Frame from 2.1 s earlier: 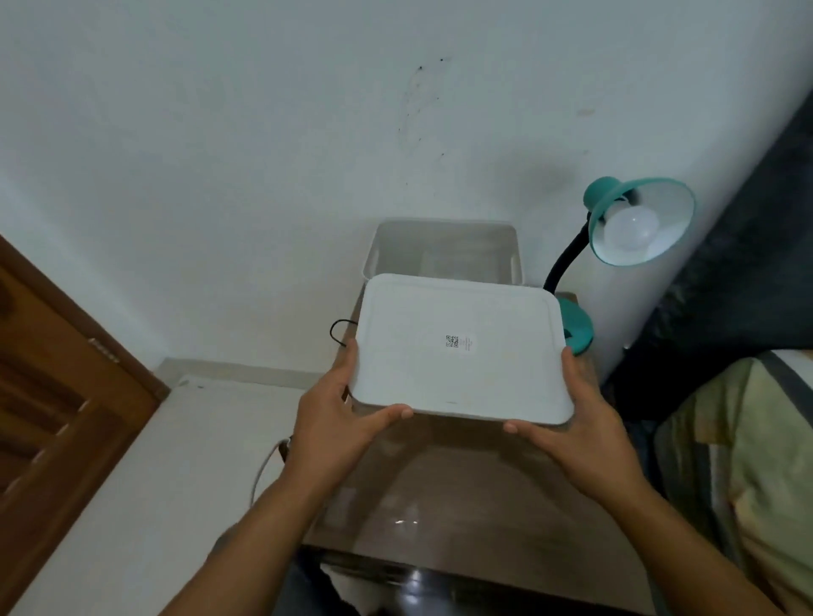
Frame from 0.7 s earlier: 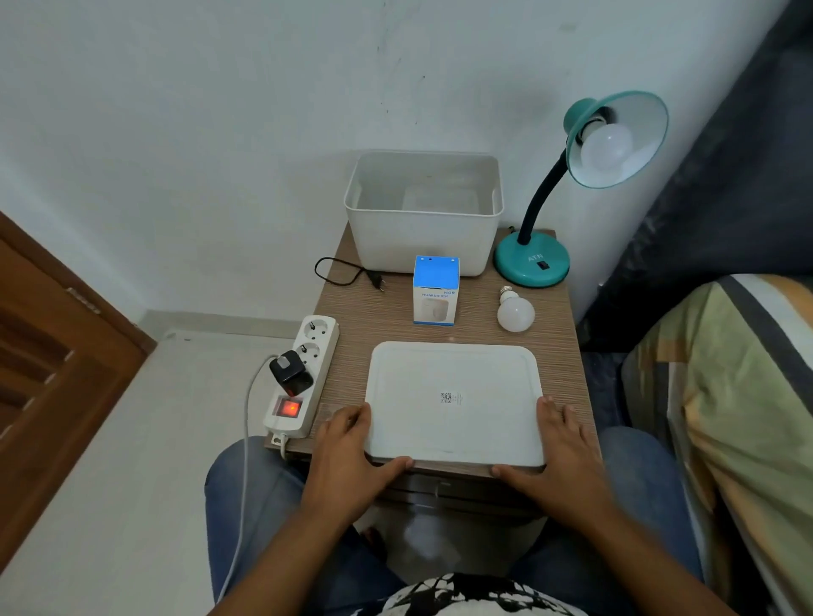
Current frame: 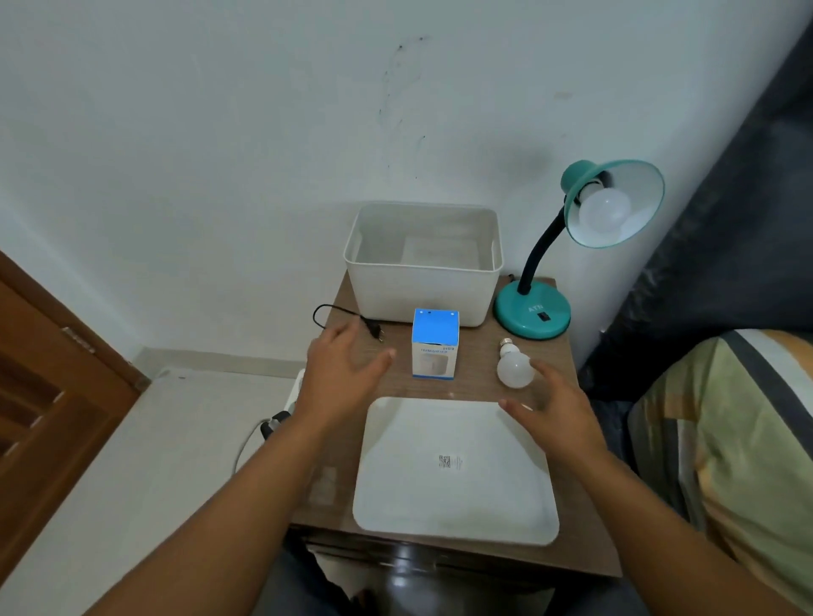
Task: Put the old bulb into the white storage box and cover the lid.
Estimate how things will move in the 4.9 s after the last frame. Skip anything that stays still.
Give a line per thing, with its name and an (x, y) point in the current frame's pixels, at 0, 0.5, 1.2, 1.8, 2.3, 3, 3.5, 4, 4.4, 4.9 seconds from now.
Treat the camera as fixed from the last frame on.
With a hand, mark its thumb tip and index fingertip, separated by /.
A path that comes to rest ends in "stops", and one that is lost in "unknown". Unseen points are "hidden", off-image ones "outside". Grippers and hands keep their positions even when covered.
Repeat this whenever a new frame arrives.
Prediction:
white storage box lid: (453, 466) (453, 466) (453, 466) (453, 466) (453, 466) (455, 465) (454, 465) (450, 375) (435, 262) (434, 235)
white light bulb: (514, 367) (514, 365) (473, 234) (458, 250) (463, 254) (463, 254) (463, 254) (463, 254) hidden hidden
left hand: (389, 354)/(365, 326) (392, 263)/(359, 251) (384, 264)/(351, 245) (382, 265)/(346, 243) (373, 279)/(347, 242) (408, 517)/(365, 438) (406, 531)/(369, 451) (395, 444)/(354, 364) (385, 305)/(357, 247) (391, 264)/(363, 221)
right hand: (503, 398)/(534, 359) (500, 375)/(514, 345) (462, 249)/(473, 217) (449, 258)/(455, 233) (487, 296)/(495, 267) (509, 523)/(526, 454) (505, 544)/(529, 457) (505, 454)/(535, 368) (479, 310)/(506, 256) (468, 272)/(494, 232)

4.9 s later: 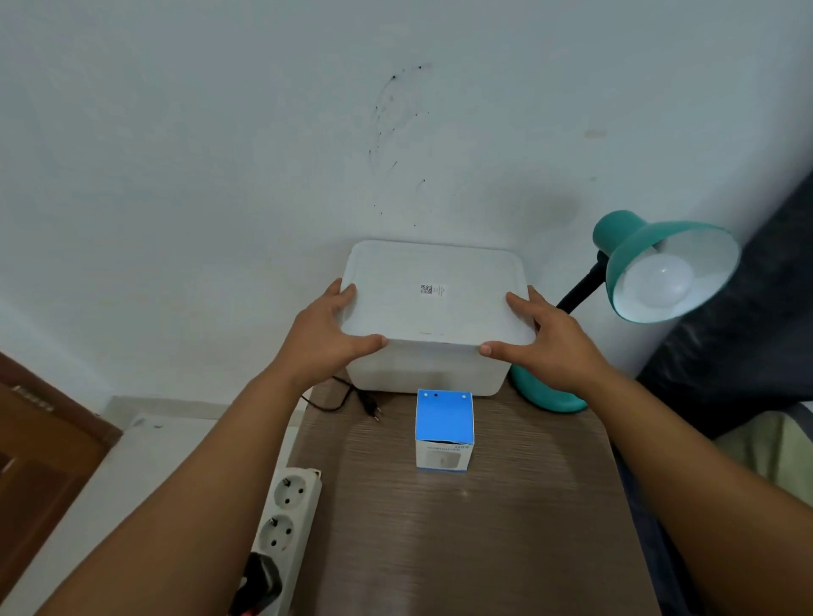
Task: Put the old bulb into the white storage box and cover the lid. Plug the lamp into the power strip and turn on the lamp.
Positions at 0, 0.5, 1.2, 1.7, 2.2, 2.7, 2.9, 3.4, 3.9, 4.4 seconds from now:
black lamp plug with cord: (368, 404) (368, 404) (368, 404) (368, 404) (368, 404) (366, 404) (369, 403) (334, 431) (302, 469) (301, 468)
left hand: (385, 338)/(350, 281) (382, 343)/(345, 284) (377, 342)/(342, 287) (363, 355)/(325, 302) (300, 475)/(271, 419) (287, 521)/(284, 461) (284, 535)/(281, 468) (280, 514)/(281, 468) stops
right hand: (481, 349)/(509, 290) (480, 351)/(505, 296) (478, 350)/(499, 294) (475, 338)/(499, 288) (335, 417)/(334, 387) (350, 415)/(366, 402) (350, 411)/(365, 405) (330, 439)/(327, 441) (298, 483)/(291, 463) (302, 478)/(294, 459)

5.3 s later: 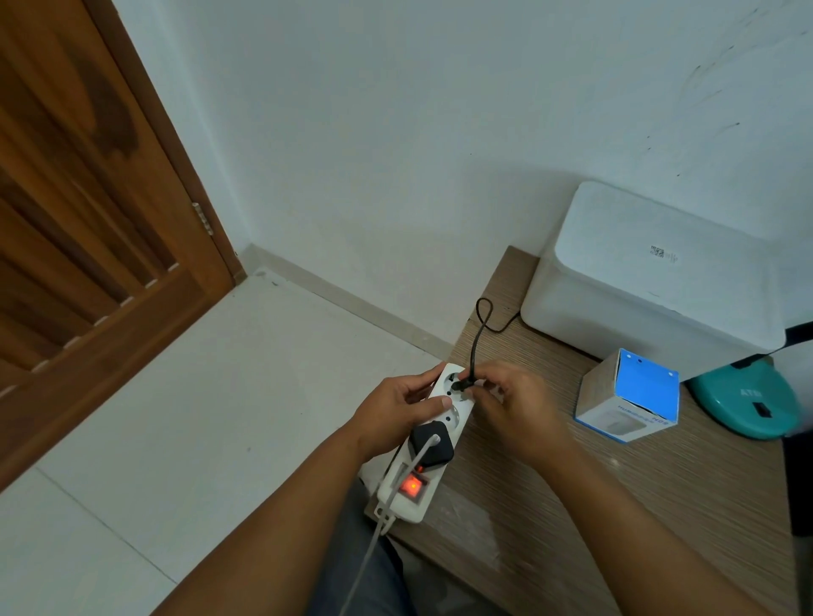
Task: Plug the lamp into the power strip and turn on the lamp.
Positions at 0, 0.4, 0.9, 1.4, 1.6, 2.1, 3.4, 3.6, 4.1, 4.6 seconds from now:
left hand: (444, 401)/(448, 367) (446, 400)/(449, 366) (445, 400)/(448, 368) (447, 404)/(448, 371) (451, 402)/(457, 373) (497, 368)/(498, 333) (729, 462)/(734, 402) (724, 455)/(722, 394) (736, 462)/(720, 390) (738, 462)/(722, 389)
right hand: (468, 386)/(456, 379) (466, 384)/(453, 383) (462, 387)/(456, 377) (458, 384)/(453, 373) (470, 392)/(468, 359) (577, 467)/(579, 419) (750, 453)/(787, 422) (737, 440)/(768, 406) stops

